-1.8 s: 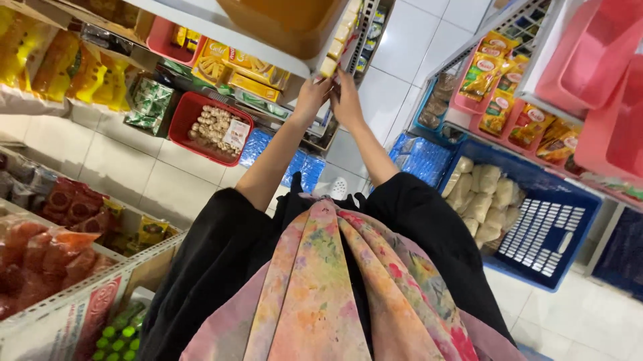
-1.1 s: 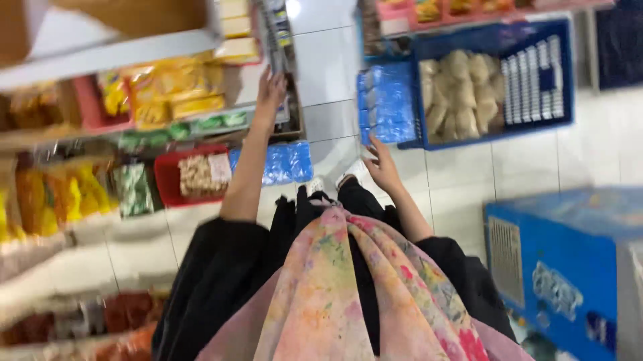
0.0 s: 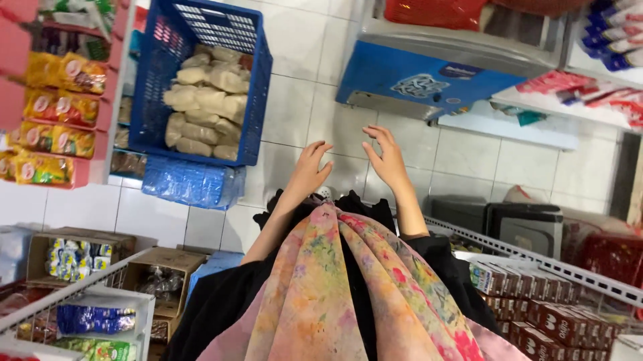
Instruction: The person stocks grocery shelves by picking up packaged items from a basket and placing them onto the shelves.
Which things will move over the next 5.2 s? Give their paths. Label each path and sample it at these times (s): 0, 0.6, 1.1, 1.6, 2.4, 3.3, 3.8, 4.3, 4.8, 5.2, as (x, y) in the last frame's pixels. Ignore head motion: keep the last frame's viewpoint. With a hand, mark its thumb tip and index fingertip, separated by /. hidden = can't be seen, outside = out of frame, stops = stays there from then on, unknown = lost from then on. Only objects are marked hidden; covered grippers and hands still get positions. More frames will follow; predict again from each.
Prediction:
small yellow, white and red box: hidden hidden outside outside outside (269, 261) (163, 311) outside outside outside
left hand: (331, 165)/(330, 146) (423, 42)/(434, 25) outside outside (366, 3)/outside (271, 284)/(262, 267) (169, 313)/(169, 316) outside outside outside
right hand: (365, 144)/(365, 128) (454, 46)/(458, 33) outside outside (393, 10)/outside (257, 251)/(224, 258) (161, 293)/(152, 297) outside outside (77, 325)/(57, 322)

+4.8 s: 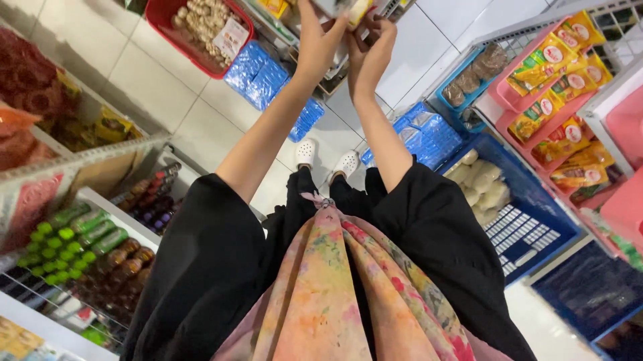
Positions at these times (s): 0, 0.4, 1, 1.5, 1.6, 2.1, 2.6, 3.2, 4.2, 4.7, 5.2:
small yellow, white and red box: outside outside outside outside outside outside outside outside outside outside (308, 337)
left hand: (344, 17)/outside (344, 52)/(332, 28) (417, 279)/(424, 279) outside outside outside outside outside outside outside (297, 349)/(297, 324)
right hand: (348, 27)/(370, 17) (364, 116)/(384, 103) (425, 325)/(437, 326) outside outside outside outside outside outside outside outside/(318, 341)

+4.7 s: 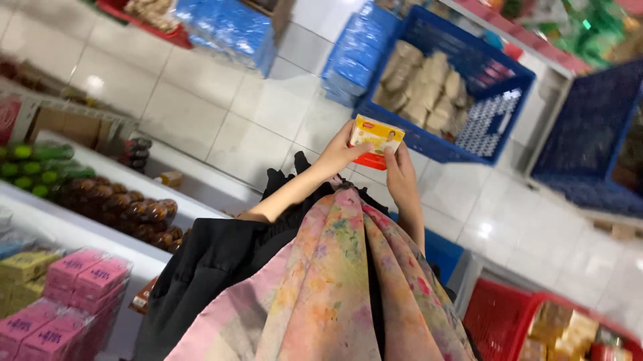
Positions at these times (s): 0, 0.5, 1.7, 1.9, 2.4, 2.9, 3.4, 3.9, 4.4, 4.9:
small yellow, white and red box: (376, 141) (283, 89) outside stops
left hand: (369, 143)/(367, 123) (273, 88)/(269, 77) outside outside outside outside (388, 60)/(406, 59) (448, 209)/(462, 214) (546, 287)/(556, 295) (565, 321)/(574, 338)
right hand: (388, 149)/(390, 133) (294, 81)/(291, 71) outside outside outside outside (394, 108)/(404, 107) (434, 234)/(442, 234) (509, 309)/(515, 311) outside

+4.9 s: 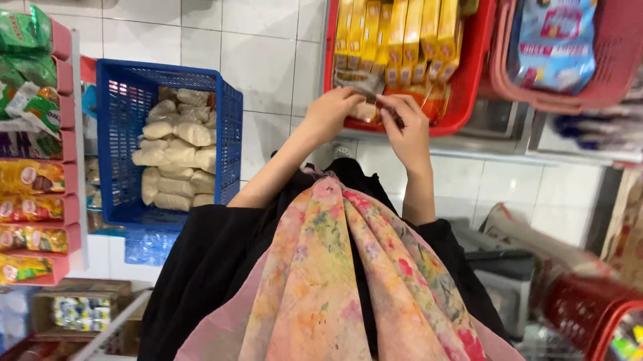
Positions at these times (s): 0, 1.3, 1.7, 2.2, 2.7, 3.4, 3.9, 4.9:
small yellow, white and red box: (364, 111) (359, 133) (285, 200) (224, 321) outside outside outside outside
left hand: (347, 108)/(363, 97) (367, 142)/(320, 119) (295, 210)/(271, 201) (216, 335)/(216, 321) outside outside outside outside
right hand: (384, 112)/(381, 97) (375, 134)/(371, 109) (294, 200)/(282, 184) outside outside outside outside outside

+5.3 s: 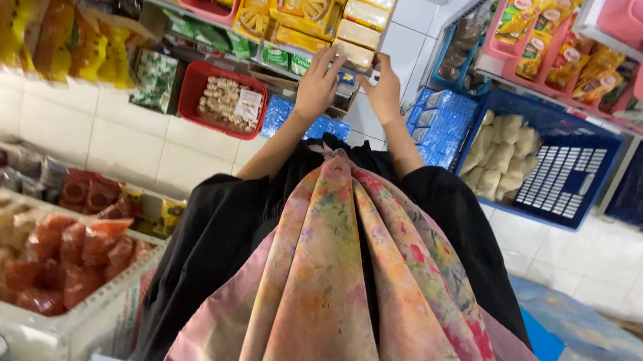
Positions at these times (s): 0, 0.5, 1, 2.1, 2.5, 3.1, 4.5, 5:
left hand: (336, 80)/(343, 56) (372, 132)/(388, 115) (468, 249)/(491, 244) outside outside outside outside (517, 347)/(524, 331)
right hand: (359, 78)/(375, 58) (393, 150)/(412, 136) (474, 267)/(486, 263) outside outside outside outside outside/(538, 352)

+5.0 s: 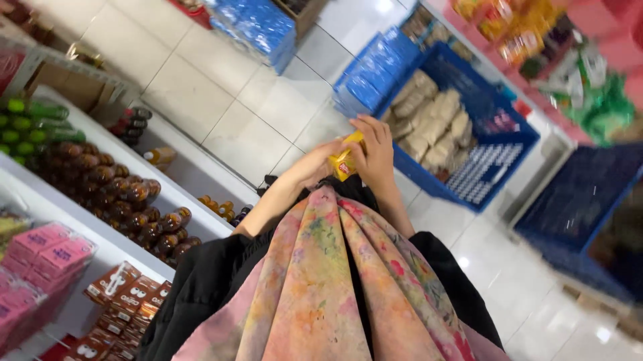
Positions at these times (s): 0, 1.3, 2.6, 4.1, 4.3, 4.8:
golden yellow Gold cheese box: (347, 156) outside outside hidden hidden hidden
left hand: (342, 141)/(359, 139) outside outside (330, 72)/(348, 74) (366, 128)/(384, 133) (439, 216)/(453, 227)
right hand: (352, 140)/(353, 122) outside outside (320, 105)/(335, 107) (342, 156)/(353, 159) (428, 224)/(436, 227)

